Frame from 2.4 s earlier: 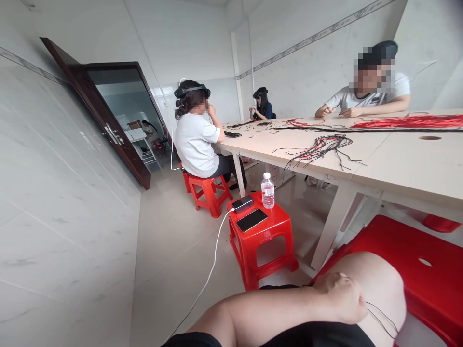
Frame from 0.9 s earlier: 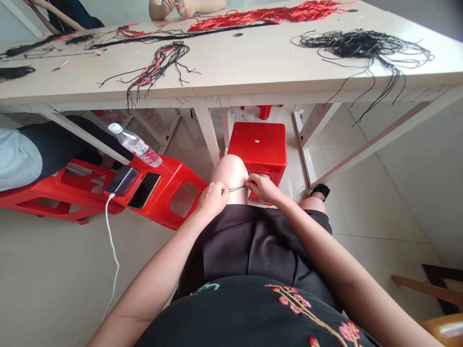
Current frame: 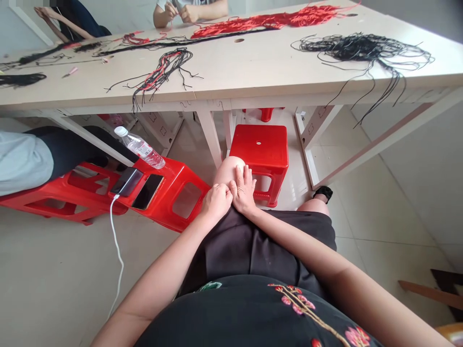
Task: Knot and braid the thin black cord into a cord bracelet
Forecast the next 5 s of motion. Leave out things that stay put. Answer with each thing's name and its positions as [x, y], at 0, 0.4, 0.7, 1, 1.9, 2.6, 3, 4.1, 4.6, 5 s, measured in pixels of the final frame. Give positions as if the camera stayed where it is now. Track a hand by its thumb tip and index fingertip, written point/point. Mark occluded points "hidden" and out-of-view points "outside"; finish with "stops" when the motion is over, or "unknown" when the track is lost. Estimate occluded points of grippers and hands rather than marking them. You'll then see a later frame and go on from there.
left hand: [230, 189]/[229, 195] [230, 188]/[229, 195] [227, 182]/[226, 188] [224, 182]/[225, 186] [219, 175]/[221, 179] [218, 171]/[220, 174] [217, 169]/[220, 172] [219, 168]/[221, 171] [217, 168]/[219, 169] [215, 172]/[215, 165]
right hand: [231, 181]/[236, 166] [232, 173]/[238, 161] [228, 170]/[233, 157] [227, 167]/[233, 154] [224, 154]/[231, 142] [223, 148]/[231, 139] [221, 145]/[230, 137] stops

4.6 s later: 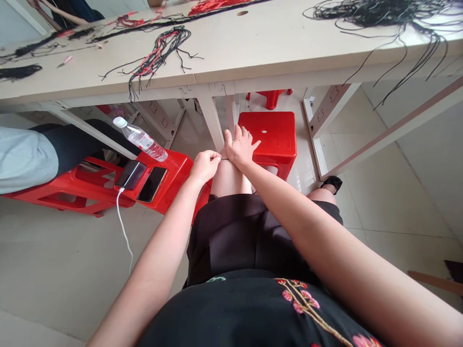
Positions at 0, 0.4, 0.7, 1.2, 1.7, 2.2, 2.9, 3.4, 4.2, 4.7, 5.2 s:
thin black cord: [224, 159] [223, 160] [223, 160] [223, 162] [222, 165] [219, 168] [214, 174] [213, 173] [228, 161] [233, 164] [237, 167]
left hand: [219, 158]/[222, 159] [218, 163]/[218, 155] [217, 161]/[218, 154] [219, 166]/[218, 162] [216, 165]/[215, 161] [214, 175]/[211, 169] [209, 184]/[206, 178] [204, 180]/[201, 176] [232, 165]/[229, 159] [230, 163]/[235, 157] [228, 164]/[219, 160]
right hand: [226, 131]/[235, 125] [227, 131]/[235, 126] [226, 132]/[235, 126] [227, 132]/[235, 126] [228, 133]/[235, 127] [229, 133]/[235, 129] [229, 134]/[235, 129] [230, 134]/[235, 130] [230, 133]/[236, 130] [234, 133]/[239, 131] [252, 159]/[251, 159]

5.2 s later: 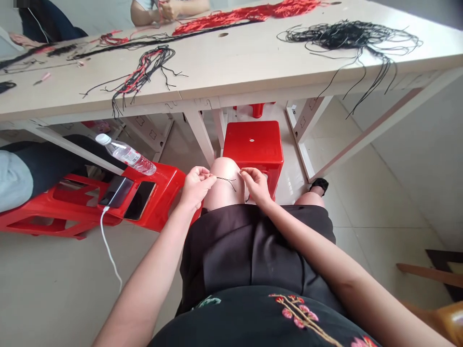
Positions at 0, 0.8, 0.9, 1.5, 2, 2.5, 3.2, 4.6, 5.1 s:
thin black cord: [227, 180] [226, 192] [224, 193] [229, 189] hidden hidden hidden [214, 170] [214, 168]
left hand: [217, 179]/[208, 174] [222, 195]/[218, 191] [220, 197]/[216, 191] [219, 196]/[214, 192] [216, 187]/[209, 182] [210, 183]/[204, 174] [209, 178]/[202, 170] [211, 173]/[204, 165] [213, 172]/[208, 165]
right hand: [241, 172]/[240, 171] [228, 185]/[227, 190] [225, 187]/[224, 190] [238, 175]/[236, 165] [216, 168]/[221, 154] [211, 159]/[218, 146] [209, 154]/[218, 141] [210, 145]/[222, 139] [212, 144]/[224, 138]

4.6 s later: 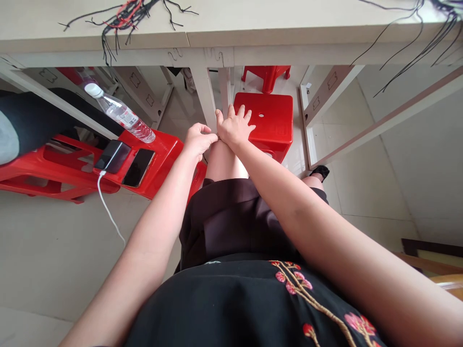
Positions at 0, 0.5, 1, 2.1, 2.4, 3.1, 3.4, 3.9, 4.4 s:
thin black cord: [219, 139] [220, 136] [219, 136] [219, 138] [218, 140] [219, 142] [212, 149] [202, 157] [201, 158]
left hand: [216, 141]/[209, 132] [218, 140]/[213, 131] [217, 139]/[215, 132] [215, 142]/[214, 131] [215, 141]/[215, 138] [215, 144]/[214, 140] [200, 152]/[202, 154] [194, 164]/[190, 160] [191, 168]/[188, 163]

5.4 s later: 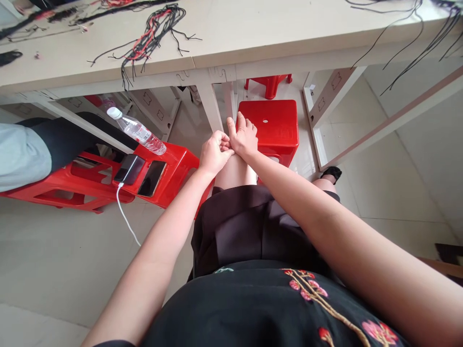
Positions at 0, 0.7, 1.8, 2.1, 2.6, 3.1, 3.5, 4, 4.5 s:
thin black cord: hidden [237, 147] [242, 167] [236, 170] [237, 169] [235, 168] [238, 166] hidden hidden
left hand: [234, 152]/[230, 144] [229, 145]/[219, 138] [232, 169]/[226, 166] [233, 171]/[227, 167] [232, 171]/[226, 168] [233, 172]/[228, 169] [233, 171]/[228, 168] [227, 162]/[223, 156] [224, 157]/[218, 148]
right hand: [229, 121]/[238, 113] [253, 132]/[244, 136] [251, 150]/[250, 140] [235, 152]/[241, 136] [243, 165]/[241, 165] [238, 160]/[239, 164] [244, 145]/[242, 132] [228, 136]/[233, 120] [222, 127]/[232, 114]

